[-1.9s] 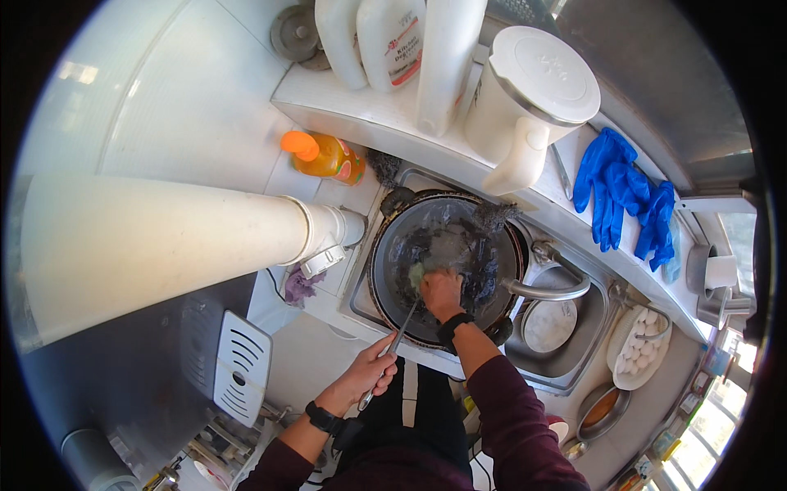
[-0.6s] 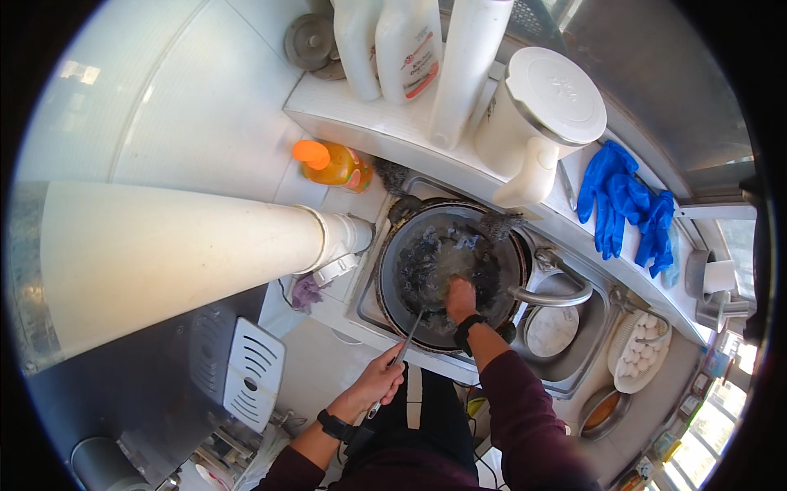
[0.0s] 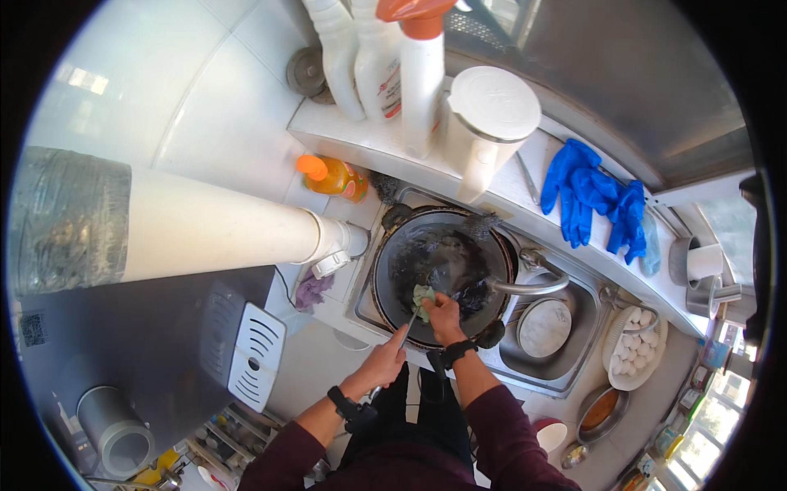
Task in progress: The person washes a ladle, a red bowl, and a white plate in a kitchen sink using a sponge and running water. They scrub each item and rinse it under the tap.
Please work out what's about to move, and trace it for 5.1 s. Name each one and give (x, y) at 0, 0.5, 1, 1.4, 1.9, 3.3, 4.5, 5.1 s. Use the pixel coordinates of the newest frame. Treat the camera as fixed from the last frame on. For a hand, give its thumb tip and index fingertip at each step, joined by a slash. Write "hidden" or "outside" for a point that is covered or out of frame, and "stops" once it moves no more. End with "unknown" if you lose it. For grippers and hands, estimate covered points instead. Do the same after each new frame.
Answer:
long-handled metal spatula: (412, 319) (434, 304) (434, 311) (429, 320) (406, 339) (404, 352) (398, 349) (405, 343)
green dishcloth: (423, 300) (433, 303) (440, 291) (454, 276) (451, 287) (428, 285) (457, 270) (430, 272)
left hand: (402, 352)/(403, 327) (419, 338)/(416, 320) (424, 342)/(420, 330) (412, 359)/(410, 343) (403, 355)/(399, 333) (428, 311)/(433, 294) (420, 305)/(425, 289) (429, 308)/(438, 291)
right hand: (421, 299)/(421, 298) (441, 303)/(440, 300) (441, 288)/(434, 287) (458, 271)/(448, 268) (454, 282)/(445, 277) (435, 289)/(429, 264) (451, 279)/(453, 275) (434, 283)/(436, 264)

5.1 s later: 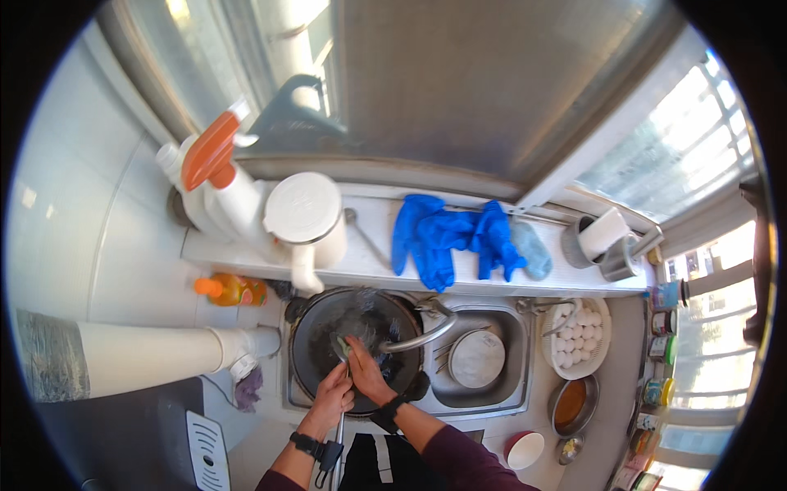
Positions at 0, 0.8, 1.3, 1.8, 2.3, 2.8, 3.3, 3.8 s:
long-handled metal spatula: (341, 417) (341, 419) (347, 413) (360, 407) (345, 407) (333, 383) (310, 357) (323, 361)
green dishcloth: (343, 349) (352, 345) (358, 343) (360, 366) (362, 389) (409, 370) (389, 354) (377, 354)
left hand: (351, 381)/(354, 363) (358, 392)/(360, 381) (367, 387)/(371, 380) (356, 378)/(354, 364) (347, 347)/(347, 350) (290, 326)/(289, 330) (268, 350)/(265, 349) (286, 391)/(278, 389)
right hand: (349, 358)/(346, 341) (338, 359)/(337, 349) (353, 357)/(360, 342) (370, 355)/(369, 356) (352, 362)/(349, 372) (410, 369)/(404, 363) (393, 355)/(392, 359) (371, 365)/(374, 368)

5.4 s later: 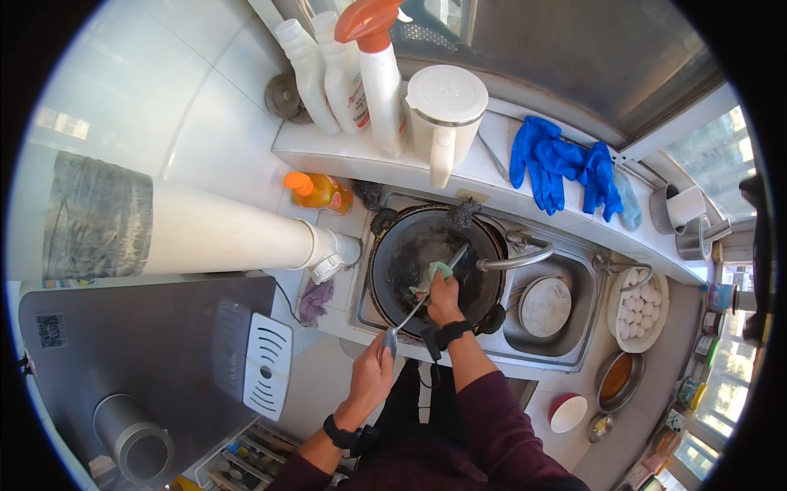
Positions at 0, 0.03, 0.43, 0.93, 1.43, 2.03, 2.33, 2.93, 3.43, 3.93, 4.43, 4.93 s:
long-handled metal spatula: (424, 297) (424, 298) (414, 315) (432, 282) (423, 316) (419, 322) (411, 342) (492, 284) (476, 302) (467, 315) stops
green dishcloth: (437, 274) (439, 271) (461, 255) (417, 292) (461, 255) (454, 266) (457, 254) (461, 248) (439, 259) (431, 266) (421, 258) (413, 263)
left hand: (388, 347)/(388, 331) (386, 350)/(386, 334) (363, 369)/(371, 369) (389, 335)/(396, 332) (380, 376)/(380, 362) (374, 388)/(370, 368) (345, 391)/(341, 380) (412, 266)/(412, 270) (453, 280)/(450, 272) (466, 290)/(449, 280) (458, 281)/(439, 261) (428, 269)/(425, 271)
right hand: (433, 270)/(426, 269) (436, 267)/(429, 266) (468, 250)/(462, 253) (419, 286)/(410, 300) (458, 250)/(450, 255) (449, 258)/(446, 268) (459, 254)/(461, 249) (528, 310)/(534, 307) (492, 335)/(490, 334) (484, 346)/(479, 343) (481, 355)/(477, 354) (483, 355)/(487, 344)

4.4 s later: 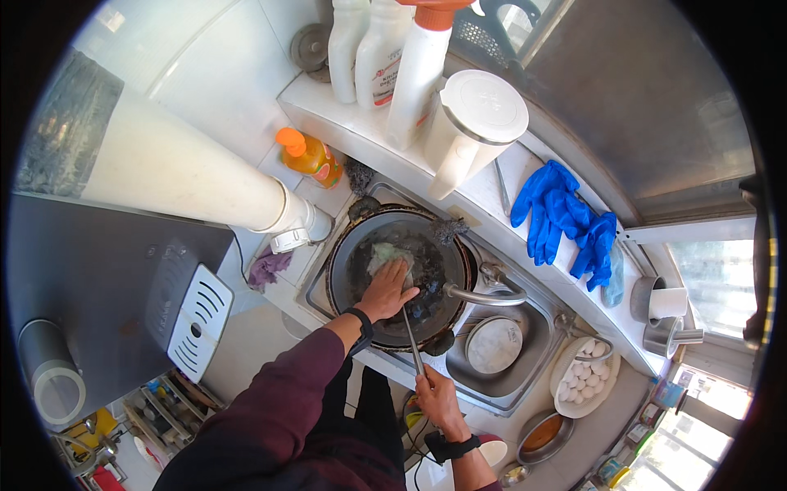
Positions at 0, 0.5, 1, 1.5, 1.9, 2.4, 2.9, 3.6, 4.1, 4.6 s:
long-handled metal spatula: (409, 331) (415, 329) (425, 326) (421, 333) (431, 332) (436, 334) (425, 340) (427, 341) (422, 336) (439, 324)
green dishcloth: (389, 258) (379, 260) (397, 258) (408, 265) (409, 283) (428, 284) (401, 288) (416, 273) (400, 269) (398, 287)
left hand: (418, 292)/(405, 266) (392, 270)/(388, 272) (410, 274)/(409, 275) (415, 286)/(416, 275) (411, 323)/(430, 307) (410, 307)/(431, 288) (386, 281)/(388, 276) (398, 299)/(400, 283) (406, 297)/(408, 282) (383, 292)/(378, 288)
right hand: (418, 374)/(415, 371) (421, 374)/(428, 364) (431, 378)/(440, 358) (434, 377)/(442, 358) (435, 361)/(442, 348) (440, 362)/(445, 352) (437, 378)/(442, 364) (437, 383)/(444, 364) (440, 382)/(445, 360) (441, 361)/(448, 352)

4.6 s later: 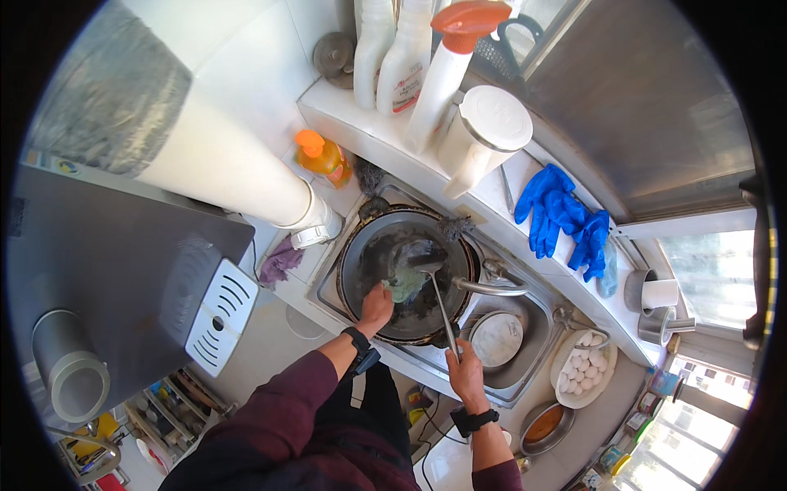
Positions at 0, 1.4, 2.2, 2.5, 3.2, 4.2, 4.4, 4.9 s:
long-handled metal spatula: (445, 318) (417, 349) (457, 335) (467, 342) hidden (90, 436) stops
left hand: (390, 289)/(385, 285) (431, 346)/(432, 351) (430, 368)/(430, 328) (417, 400)/(410, 368) (302, 416)/(297, 413) (84, 437)/(85, 433) stops
right hand: (448, 354)/(454, 345) (459, 411)/(474, 380) (454, 395)/(456, 398) (471, 389)/(479, 395) (459, 372)/(468, 347) (186, 389)/(197, 373) stops

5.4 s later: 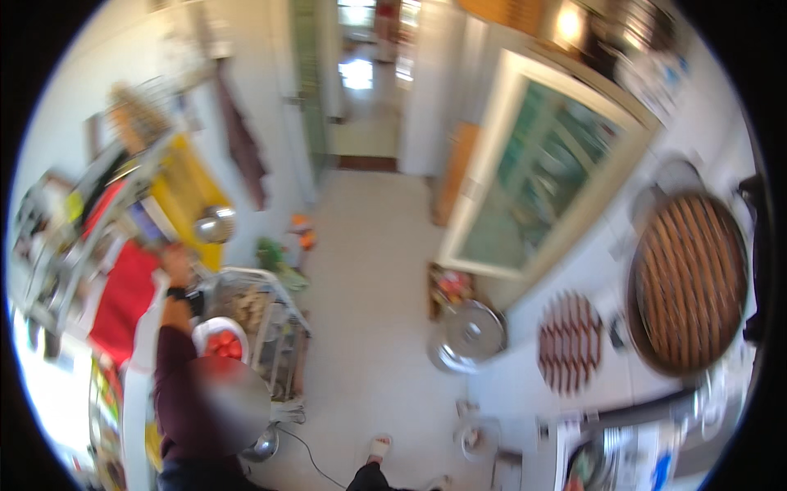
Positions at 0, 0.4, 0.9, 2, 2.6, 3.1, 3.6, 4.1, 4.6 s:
red bowl with white inside: hidden outside outside outside (599, 462) (598, 454) (586, 464) stops
left hand: (185, 243)/(186, 239) (211, 283)/(210, 275) (449, 425)/(447, 414) outside (586, 461)/(589, 446) (581, 459)/(592, 443) (580, 456)/(573, 452) (586, 455)/(583, 445) (578, 457)/(582, 446)
right hand: (565, 480)/(571, 475) outside outside outside (566, 481)/(565, 480) (565, 472)/(565, 472) (581, 460)/(570, 457) (579, 469)/(581, 470) (574, 466)/(569, 468)

